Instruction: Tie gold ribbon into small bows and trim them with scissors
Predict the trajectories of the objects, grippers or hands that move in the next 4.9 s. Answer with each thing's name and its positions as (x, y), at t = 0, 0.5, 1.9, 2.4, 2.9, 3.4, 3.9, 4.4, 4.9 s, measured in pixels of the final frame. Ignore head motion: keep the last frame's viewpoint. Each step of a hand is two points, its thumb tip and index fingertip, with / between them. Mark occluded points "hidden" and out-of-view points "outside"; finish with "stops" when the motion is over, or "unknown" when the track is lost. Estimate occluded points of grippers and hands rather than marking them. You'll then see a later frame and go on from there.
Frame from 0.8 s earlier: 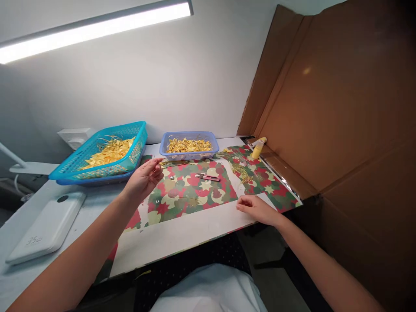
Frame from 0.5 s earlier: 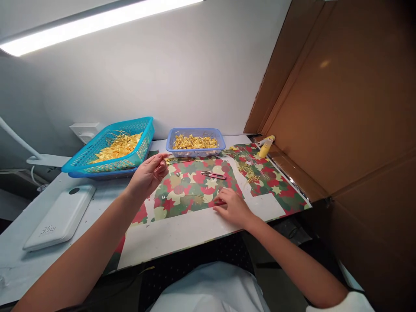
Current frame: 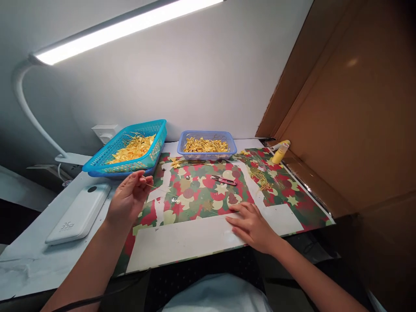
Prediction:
small gold ribbon bow: (175, 160) (175, 160) (175, 160) (183, 162) (206, 169) stops
thin gold thread: (151, 185) (154, 200) (215, 197) (214, 197) (214, 200) (214, 202) stops
left hand: (140, 171)/(143, 173) (146, 179)/(149, 181) (174, 170)/(179, 163) (181, 171)/(181, 168) (205, 182)/(203, 176) (206, 184)/(206, 180) stops
right hand: (233, 227)/(226, 221) (237, 221)/(231, 220) (227, 167)/(222, 172) (223, 172)/(221, 178) (211, 184)/(214, 195) (212, 188)/(217, 196) (212, 189)/(219, 196) (211, 190)/(213, 199) (212, 185)/(210, 182)

